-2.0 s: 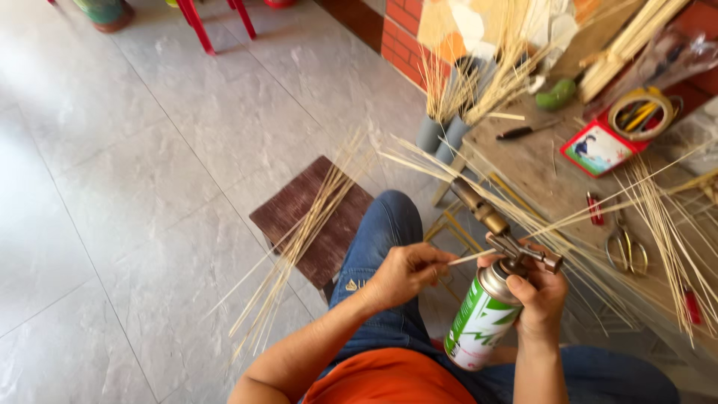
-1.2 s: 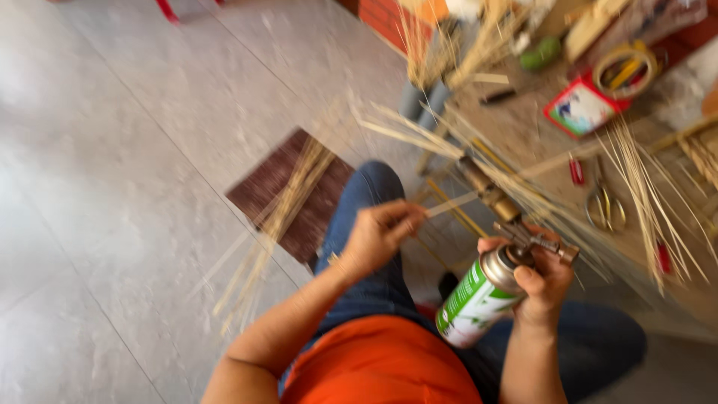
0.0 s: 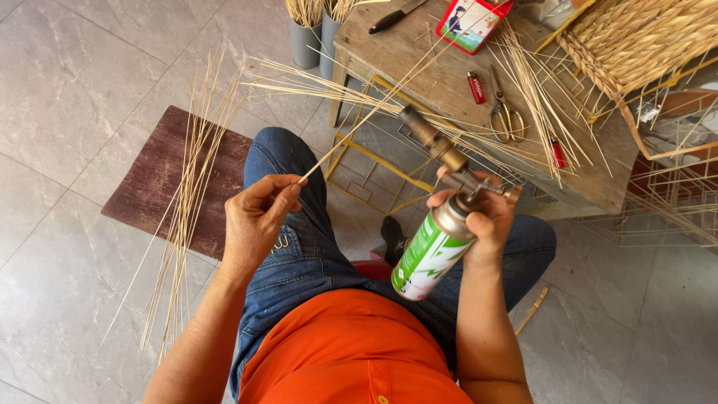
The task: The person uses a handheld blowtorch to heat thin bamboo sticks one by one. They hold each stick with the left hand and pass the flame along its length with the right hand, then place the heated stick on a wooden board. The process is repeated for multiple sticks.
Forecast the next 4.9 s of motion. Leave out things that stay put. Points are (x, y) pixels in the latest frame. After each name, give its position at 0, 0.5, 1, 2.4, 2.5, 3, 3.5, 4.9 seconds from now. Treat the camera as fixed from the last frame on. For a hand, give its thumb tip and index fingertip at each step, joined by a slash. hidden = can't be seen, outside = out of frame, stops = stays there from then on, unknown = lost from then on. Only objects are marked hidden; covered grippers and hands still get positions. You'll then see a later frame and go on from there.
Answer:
blowtorch with green gas canister: (447, 230) (471, 196) (537, 221) (510, 213) (510, 215) (514, 215) (502, 208) (477, 217)
single thin bamboo stick: (379, 105) (379, 113) (388, 128) hidden hidden hidden hidden hidden
large bundle of bamboo sticks: (393, 109) (393, 109) (393, 109) (393, 109) (393, 109) (413, 119) (392, 105) (392, 105)
loose bundle of bamboo sticks: (187, 196) (187, 196) (187, 196) (187, 196) (187, 196) (187, 196) (187, 196) (202, 195)
left hand: (296, 189)/(299, 179) (289, 195)/(292, 185) (253, 170)/(260, 166) (358, 129)/(373, 93) (380, 142)/(392, 99) (394, 128)/(412, 127) (395, 129)/(416, 104) (194, 187)/(192, 192)
right hand: (472, 216)/(464, 173) (504, 179)/(497, 141) (589, 216)/(582, 164) (548, 205)/(534, 176) (546, 204)/(532, 176) (551, 204)/(535, 177) (539, 197)/(524, 171) (513, 198)/(496, 169)

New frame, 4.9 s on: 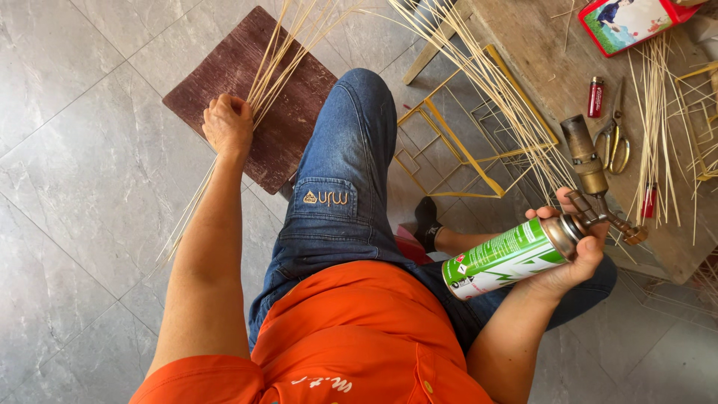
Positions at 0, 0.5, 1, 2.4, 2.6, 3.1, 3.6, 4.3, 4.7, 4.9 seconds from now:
blowtorch with green gas canister: (541, 242) (544, 241) (543, 239) (539, 239) (538, 238) (537, 238) (538, 240) (528, 249) (526, 252) (549, 243)
small bunch of a few bamboo sticks: hidden hidden hidden hidden hidden (259, 71) (304, 71) (447, 98) (452, 110) (459, 114)
left hand: (244, 103)/(240, 108) (233, 94)/(228, 97) (236, 101)/(234, 101) (277, 129)/(270, 133) (268, 139)/(264, 145) (245, 115)/(257, 114) (276, 132)/(286, 121) (344, 172)/(351, 155) (346, 179)/(354, 164) (346, 181)/(355, 166)
right hand: (596, 239)/(583, 201) (599, 238)/(588, 201) (599, 236)/(589, 200) (592, 236)/(581, 200) (592, 235)/(576, 200) (589, 234)/(579, 195) (590, 235)/(582, 197) (565, 245)/(575, 203) (557, 252)/(569, 205) (591, 241)/(606, 194)

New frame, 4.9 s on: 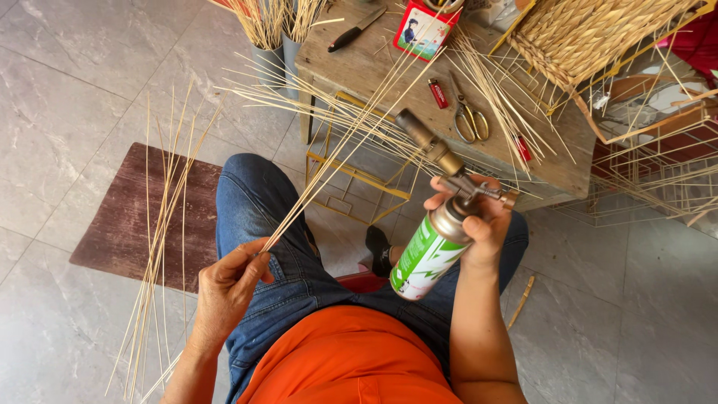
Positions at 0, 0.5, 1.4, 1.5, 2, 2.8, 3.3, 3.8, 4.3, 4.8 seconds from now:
blowtorch with green gas canister: (443, 233) (470, 199) (469, 194) (484, 184) (468, 214) (452, 235) (450, 227) (429, 263) (439, 247) (421, 257)
left hand: (265, 258)/(268, 241) (265, 263)/(268, 245) (264, 266)/(267, 249) (264, 266)/(268, 250) (262, 264)/(265, 248) (266, 258)/(270, 241) (267, 256)/(272, 241) (269, 241)/(277, 227) (278, 238)/(284, 225) (280, 233)/(284, 219)
right hand: (467, 219)/(465, 175) (505, 179)/(504, 142) (507, 175)/(496, 141) (523, 164)/(517, 132) (503, 197)/(489, 160) (483, 219)/(470, 176) (480, 211)/(465, 169) (447, 251)/(438, 204) (467, 232)/(461, 185) (440, 243)/(432, 200)

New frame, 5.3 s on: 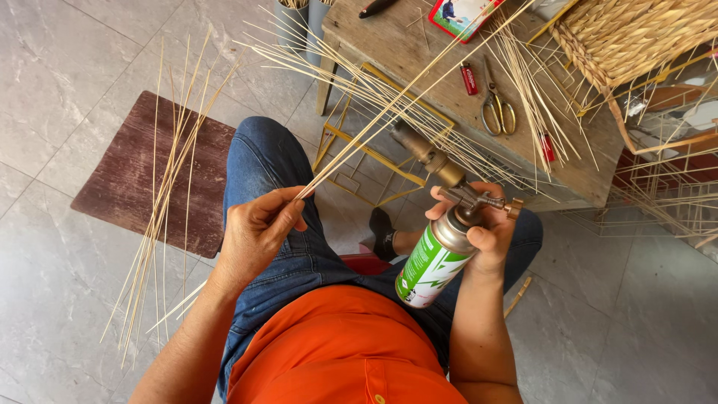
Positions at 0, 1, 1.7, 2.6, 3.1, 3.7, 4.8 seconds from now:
blowtorch with green gas canister: (445, 244) (406, 234) (444, 213) (444, 228) (446, 230) (449, 240) (429, 218)
small bunch of a few bamboo sticks: (370, 129) (461, 141) (433, 167) (378, 105) (379, 107) (379, 107) (455, 145)
left hand: (299, 203)/(306, 190) (360, 208)/(367, 204) (339, 217)/(346, 205) (302, 188)/(305, 175) (301, 191)/(305, 176) (308, 189)/(312, 174) (339, 224)/(356, 198)
right hand: (471, 230)/(468, 184) (427, 216)/(417, 166) (477, 196)/(458, 156) (470, 216)/(468, 170) (474, 219)/(470, 168) (477, 228)/(472, 179) (458, 198)/(447, 153)

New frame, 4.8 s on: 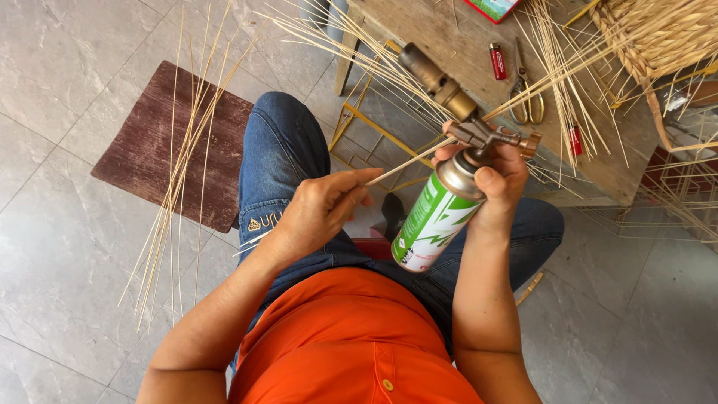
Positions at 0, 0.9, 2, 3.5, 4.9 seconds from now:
blowtorch with green gas canister: (451, 191) (447, 240) (448, 205) (446, 252) (417, 199)
small bunch of a few bamboo sticks: (482, 118) (401, 89) (464, 122) (397, 105) (412, 110)
left hand: (360, 195)/(378, 170) (335, 158)/(344, 157) (366, 190)/(378, 182) (328, 166)/(337, 163) (339, 180)/(343, 180)
right hand: (483, 170)/(473, 126) (468, 228)/(459, 183) (478, 186)/(465, 139) (461, 237)/(447, 192) (435, 177)/(422, 136)

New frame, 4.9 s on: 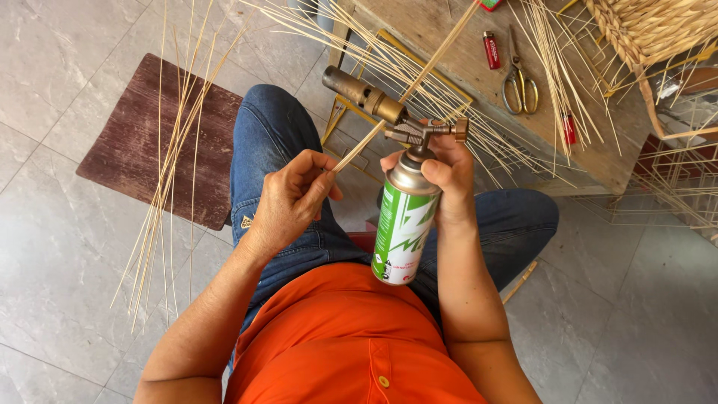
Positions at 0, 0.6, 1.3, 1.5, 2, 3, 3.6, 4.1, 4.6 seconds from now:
blowtorch with green gas canister: (409, 189) (426, 175) (431, 174) (444, 190) (437, 239) (439, 183) (423, 186) (397, 196) (416, 190)
small bunch of a few bamboo sticks: (404, 99) (428, 121) (415, 115) (402, 106) (391, 100) (390, 146) (391, 155) (435, 119) (399, 149)
left hand: (331, 171)/(335, 171) (331, 180)/(344, 168) (326, 172)/(337, 173) (324, 166)/(334, 168) (320, 161)/(329, 167) (297, 199)/(309, 200) (289, 212)/(295, 215) (359, 186)/(369, 168) (296, 205)/(310, 201)
right hand: (428, 166)/(414, 125) (445, 146)/(432, 114) (455, 144)/(441, 110) (471, 167)/(453, 131) (452, 224)/(442, 182) (466, 154)/(444, 128) (443, 158)/(421, 133) (404, 172)/(395, 139) (426, 165)/(417, 131)

